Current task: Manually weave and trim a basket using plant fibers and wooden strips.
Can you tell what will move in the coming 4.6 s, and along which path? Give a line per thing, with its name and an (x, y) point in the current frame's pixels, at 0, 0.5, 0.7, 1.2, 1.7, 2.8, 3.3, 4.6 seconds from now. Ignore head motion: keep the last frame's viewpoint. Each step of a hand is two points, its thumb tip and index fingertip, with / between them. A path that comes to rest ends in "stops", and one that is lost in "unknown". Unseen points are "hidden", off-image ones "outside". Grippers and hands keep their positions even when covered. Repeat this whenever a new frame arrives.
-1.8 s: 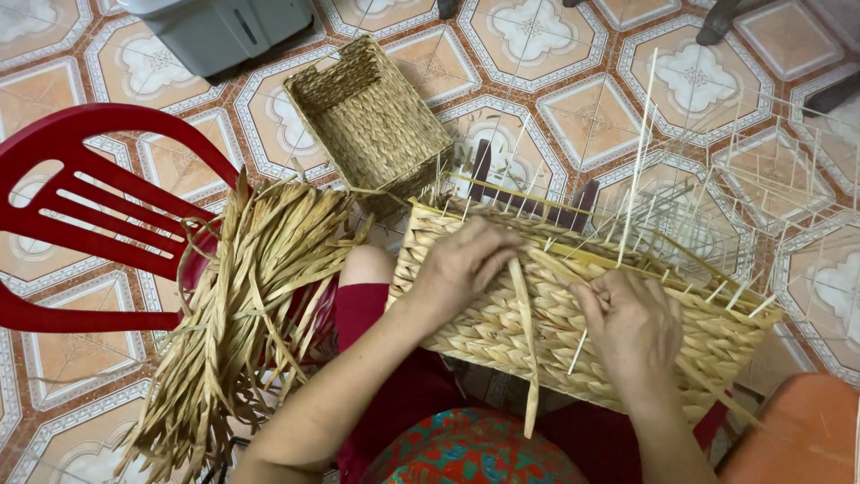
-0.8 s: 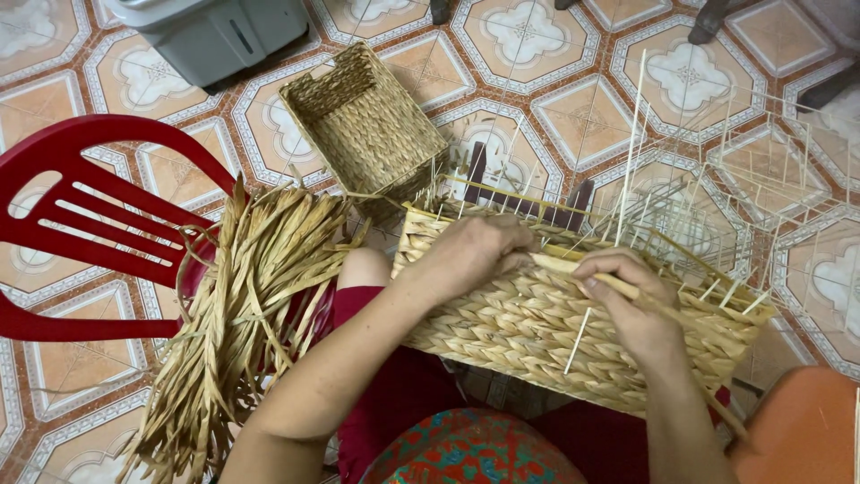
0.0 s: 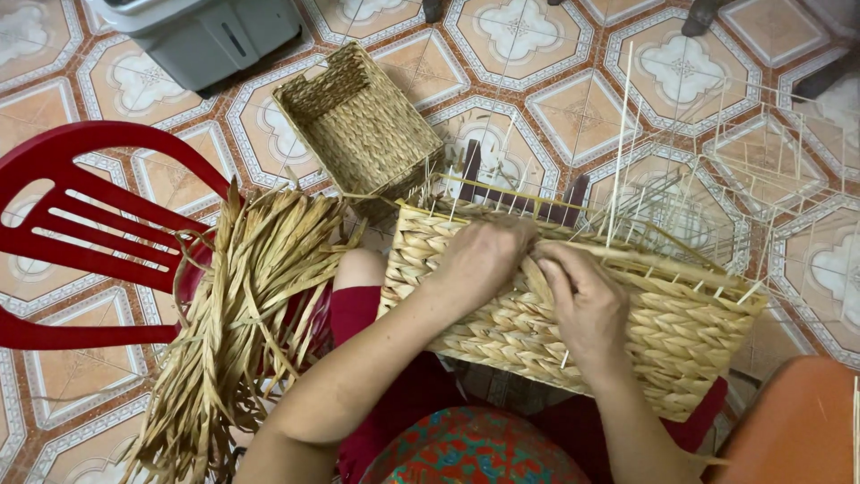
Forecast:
dried plant fiber weaving strand: (591, 251) (570, 271) (533, 287) (601, 246) (562, 294) (552, 293) (558, 277) (576, 285)
left hand: (520, 240)/(518, 243) (526, 242)/(533, 229) (538, 247)/(534, 239) (538, 239)/(527, 240) (541, 246)/(536, 246) (538, 247)/(538, 250) (544, 283)/(537, 270) (551, 273)/(530, 273)
right hand: (545, 262)/(551, 253) (589, 294)/(605, 288) (545, 314)/(561, 304) (574, 269)/(574, 251) (575, 274)/(575, 252) (568, 333)/(582, 315) (570, 280)/(571, 269) (562, 249)/(554, 257)

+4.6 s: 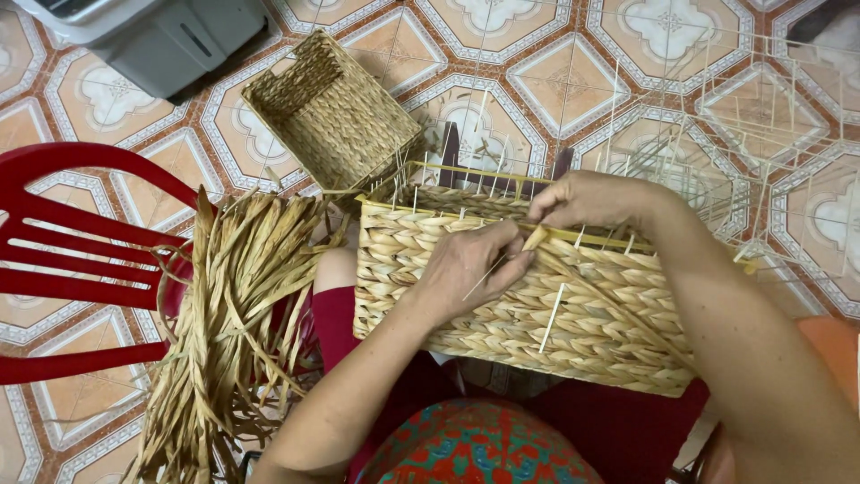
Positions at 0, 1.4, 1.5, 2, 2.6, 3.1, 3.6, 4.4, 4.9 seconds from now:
dried plant fiber weaving strand: (558, 265) (586, 300) (587, 300) (586, 301) (575, 298) (537, 294) (584, 268) (612, 221) (603, 228)
left hand: (528, 256)/(508, 258) (571, 234)/(569, 231) (577, 238)/(577, 234) (558, 231)/(559, 233) (517, 223)/(520, 228) (482, 229)/(482, 221) (521, 261)/(536, 245) (541, 231)/(531, 235) (541, 215)/(537, 228)
right hand: (542, 229)/(536, 239) (580, 228)/(564, 231) (579, 227)/(560, 227) (568, 221)/(552, 212) (728, 235)/(721, 237) (561, 323)/(557, 305) (594, 279)/(587, 266) (582, 244)/(583, 245) (572, 260)/(570, 257)

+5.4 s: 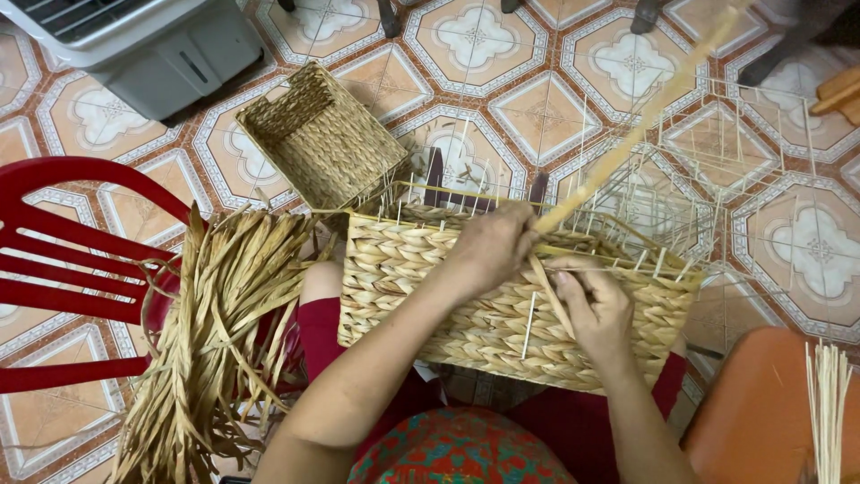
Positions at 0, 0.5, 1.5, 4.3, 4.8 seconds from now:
large unfinished woven basket: (513, 290) (512, 296) (514, 296) hidden (477, 284)
dried plant fiber weaving strand: (578, 199) (573, 272) (583, 261) (539, 296) (539, 296)
spare dried plant fiber strand: hidden hidden hidden (204, 225) (549, 343)
left hand: (536, 234)/(527, 242) (551, 260)/(543, 259) (555, 250)/(551, 263) (210, 255)/(224, 253) (504, 352)/(505, 341)
right hand: (563, 272)/(557, 261) (597, 290)/(610, 287) (559, 277)/(563, 271) unknown

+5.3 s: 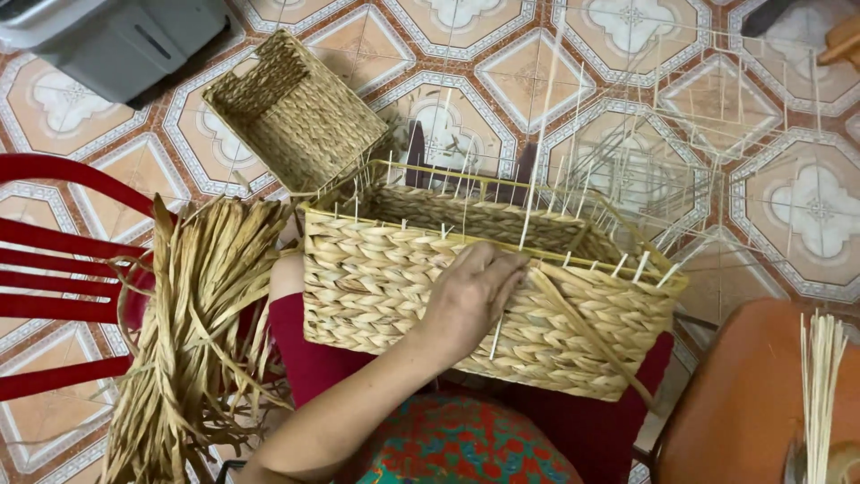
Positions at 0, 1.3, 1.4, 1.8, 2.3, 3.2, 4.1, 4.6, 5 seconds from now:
dried plant fiber weaving strand: (578, 320) (536, 303) (546, 304) (603, 255) (607, 277) (623, 294) (624, 264) (615, 256) (608, 286)
left hand: (520, 276)/(522, 257) (530, 271)/(527, 258) (539, 282)/(544, 262) (537, 266)/(529, 269) (550, 261)/(547, 265) (567, 273)/(565, 269) (565, 260)/(555, 269) (573, 261)/(567, 261) (562, 264)/(572, 260)

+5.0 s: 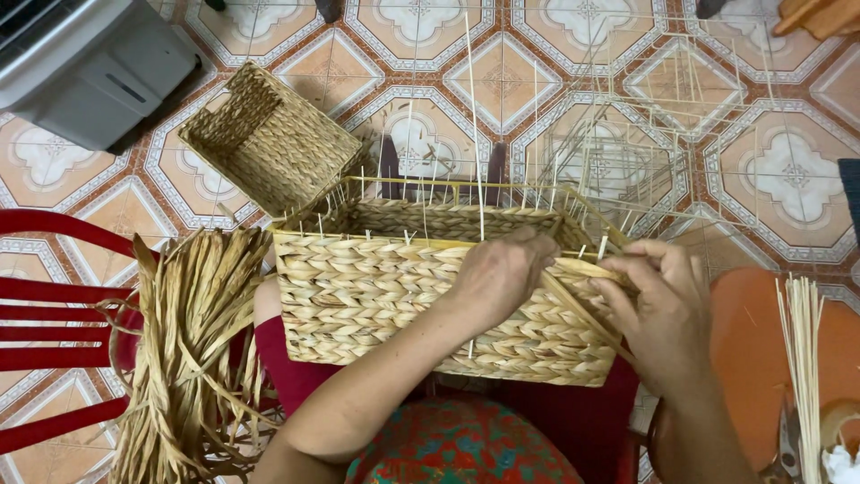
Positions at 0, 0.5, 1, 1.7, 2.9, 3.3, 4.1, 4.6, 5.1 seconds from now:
dried plant fiber weaving strand: (580, 269) (578, 274) (593, 279) (581, 289) (602, 274) (615, 278) (619, 257) (603, 275) (605, 292)
left hand: (533, 253)/(543, 247) (539, 253)/(555, 250) (560, 267)/(549, 264) (560, 271)/(568, 269) (577, 258)/(576, 257) (599, 266)/(595, 259) (580, 258)/(576, 257) (584, 252)/(589, 256) (598, 266)/(602, 264)
right hand: (598, 284)/(610, 262) (603, 286)/(610, 296) (630, 302)/(641, 325) (602, 333)/(590, 323) (624, 294)/(649, 301) (623, 299)/(630, 297) (609, 262)/(604, 249) (608, 288)/(611, 268) (620, 257)/(621, 248)

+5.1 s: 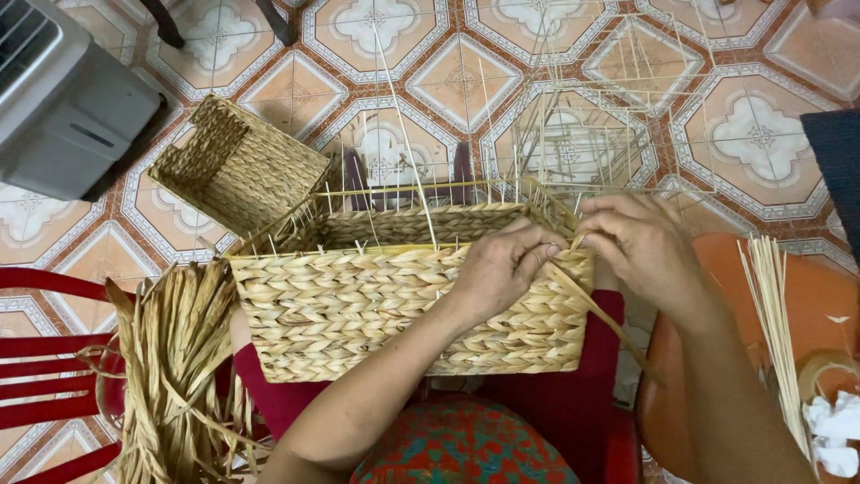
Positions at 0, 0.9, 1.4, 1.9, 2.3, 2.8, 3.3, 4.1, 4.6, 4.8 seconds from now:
dried plant fiber weaving strand: (571, 280) (579, 279) (608, 244) (593, 255) (588, 264) (652, 266) (614, 277) (616, 273) (609, 277) (607, 280)
left hand: (559, 254)/(563, 252) (549, 259)/(556, 227) (558, 248)/(554, 251) (571, 255)/(578, 248) (563, 257)/(568, 234) (586, 266)/(579, 246) (558, 286)/(572, 275) (559, 273)/(560, 269) (546, 285)/(568, 276) (544, 290)/(566, 278)
right hand: (582, 243)/(583, 233) (598, 307)/(605, 296) (579, 262)/(577, 254) (609, 258)/(619, 246) (611, 274)/(619, 270) (755, 280)/(760, 268) (650, 274)/(641, 272) (599, 247)/(594, 236) (602, 247)/(594, 239) (595, 249)/(589, 241)

